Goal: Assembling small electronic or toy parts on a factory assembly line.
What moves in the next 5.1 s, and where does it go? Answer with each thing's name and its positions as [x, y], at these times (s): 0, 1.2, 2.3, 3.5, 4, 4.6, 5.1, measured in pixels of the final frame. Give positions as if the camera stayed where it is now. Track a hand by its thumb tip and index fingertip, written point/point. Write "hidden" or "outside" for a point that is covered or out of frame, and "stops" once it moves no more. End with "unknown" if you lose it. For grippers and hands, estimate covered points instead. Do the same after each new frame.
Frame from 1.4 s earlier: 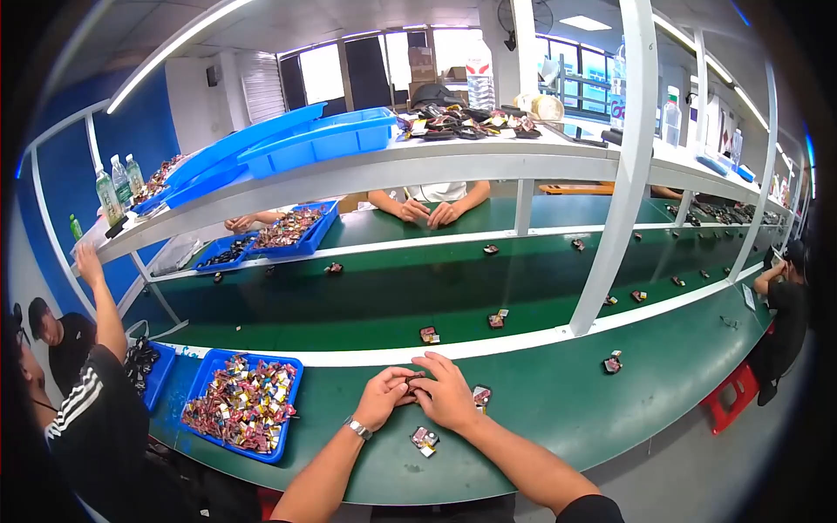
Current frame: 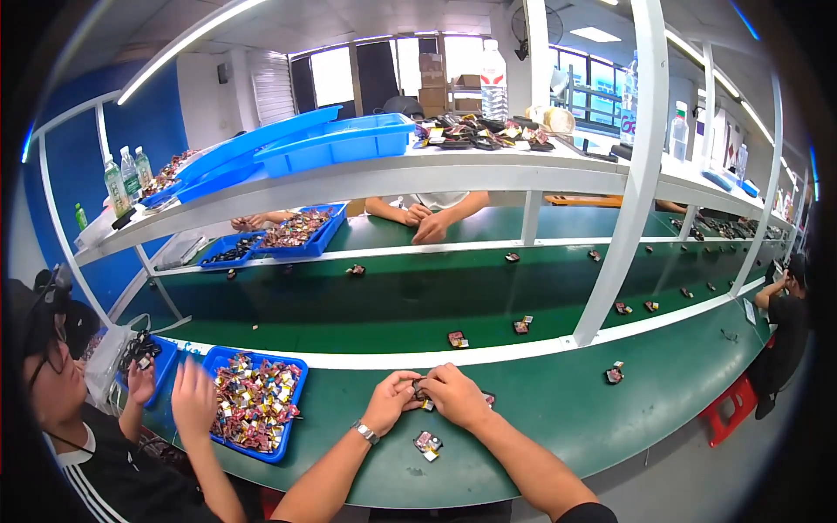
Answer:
small black electronic module with wires: [420, 390] [415, 385] [422, 384] [462, 330] stops
small black electronic module with wires: [522, 326] [522, 326] [522, 326] hidden [528, 317] [407, 397] [415, 394]
right hand: [433, 394]/[425, 386] [422, 393]/[417, 383] [422, 387]/[419, 381] [560, 316]/[569, 309] [531, 324]/[534, 297] [434, 399]/[414, 375] [424, 387]/[428, 379]

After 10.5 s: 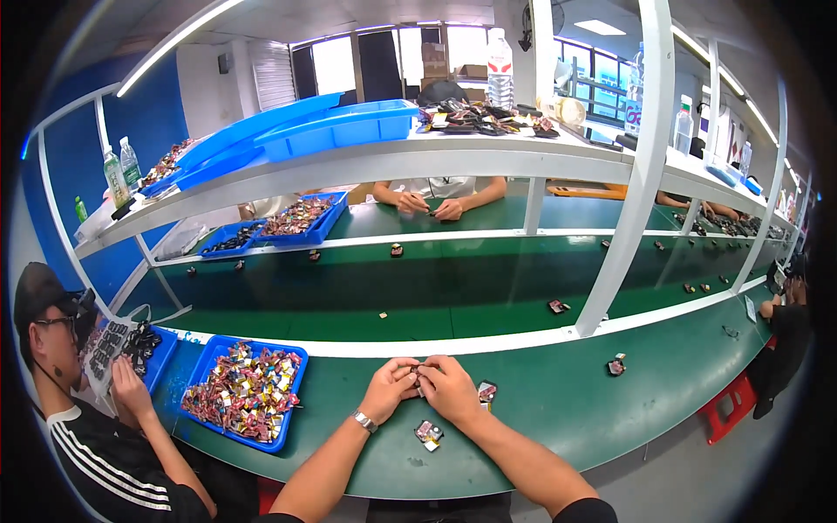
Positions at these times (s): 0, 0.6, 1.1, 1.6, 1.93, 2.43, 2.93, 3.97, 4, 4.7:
small black electronic module with wires: [417, 377] [426, 379] [427, 378] [421, 378] [418, 380] [458, 340] [499, 319] stops
small black electronic module with wires: [616, 366] [616, 366] [616, 366] [616, 366] [616, 366] [616, 366] [616, 366] [410, 388] [410, 386] [425, 384]
left hand: [412, 373]/[416, 364] [415, 376]/[418, 368] [416, 378]/[418, 366] [414, 377]/[418, 364] [416, 378]/[421, 366] [400, 370]/[398, 352] [400, 371]/[406, 364] [406, 371]/[419, 370] [407, 374]/[419, 371] [419, 377]/[426, 367]
right hand: [422, 378]/[421, 369] [424, 374]/[426, 367] [425, 376]/[427, 368] [427, 373]/[423, 368] [428, 370]/[430, 364] [451, 328]/[454, 325] [561, 347]/[571, 340] [419, 401]/[409, 363] [419, 398]/[411, 361] [435, 372]/[430, 365]

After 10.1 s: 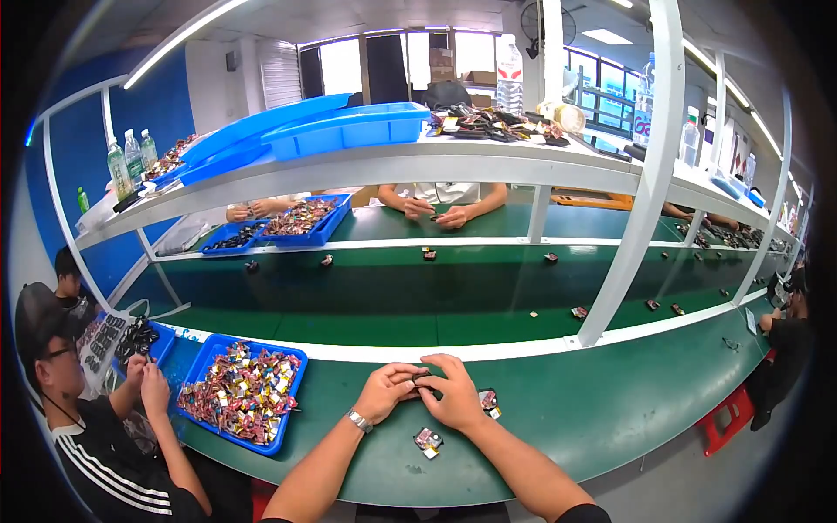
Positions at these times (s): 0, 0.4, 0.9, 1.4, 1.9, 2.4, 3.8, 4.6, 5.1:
small black electronic module with wires: [418, 383] [411, 377] [399, 380] [404, 383] [404, 384] [544, 363] stops
small black electronic module with wires: [488, 400] [488, 400] [488, 400] [488, 400] [488, 400] [488, 400] [423, 386] stops
left hand: [411, 383]/[417, 370] [412, 379]/[417, 367] [415, 380]/[420, 367] [416, 381]/[421, 369] [411, 375]/[413, 357] [397, 364]/[402, 356] [411, 378]/[418, 365] [420, 390]/[427, 370] [418, 384]/[426, 371]
right hand: [425, 389]/[421, 381] [425, 389]/[419, 380] [426, 383]/[426, 376] [424, 382]/[426, 377] [419, 384]/[420, 368] [485, 345]/[502, 328] [426, 390]/[420, 378] [432, 388]/[430, 383] [430, 391]/[428, 386]

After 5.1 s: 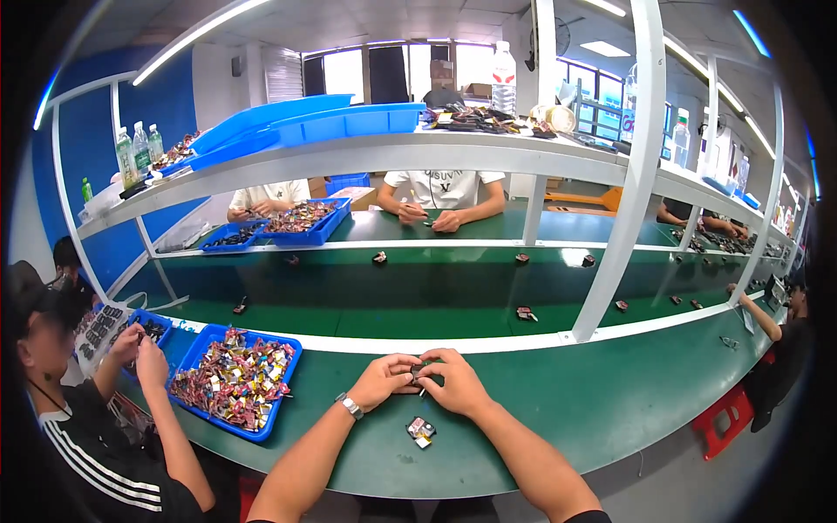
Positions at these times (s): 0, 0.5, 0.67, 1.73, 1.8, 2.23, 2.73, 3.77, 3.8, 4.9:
small black electronic module with wires: [418, 373] [415, 379] [411, 375] [412, 369] [412, 369] [413, 370] [416, 370] [444, 346] [456, 340] [479, 324]
small black electronic module with wires: [421, 430] [421, 430] [421, 430] [421, 430] [421, 430] [421, 430] [421, 430] [421, 430] [421, 430] [421, 367]
left hand: [411, 376]/[419, 363] [408, 374]/[417, 363] [406, 373]/[414, 361] [407, 369]/[415, 357] [407, 369]/[415, 358] [408, 368]/[416, 357] [409, 370]/[416, 360] [396, 358]/[400, 351] [396, 358]/[400, 351] [408, 363]/[421, 354]
right hand: [422, 382]/[421, 377] [418, 380]/[415, 374] [415, 381]/[412, 374] [419, 376]/[415, 365] [418, 374]/[417, 364] [420, 371]/[419, 365] [419, 371]/[421, 367] [450, 341]/[454, 336] [459, 331]/[464, 328] [418, 374]/[429, 349]

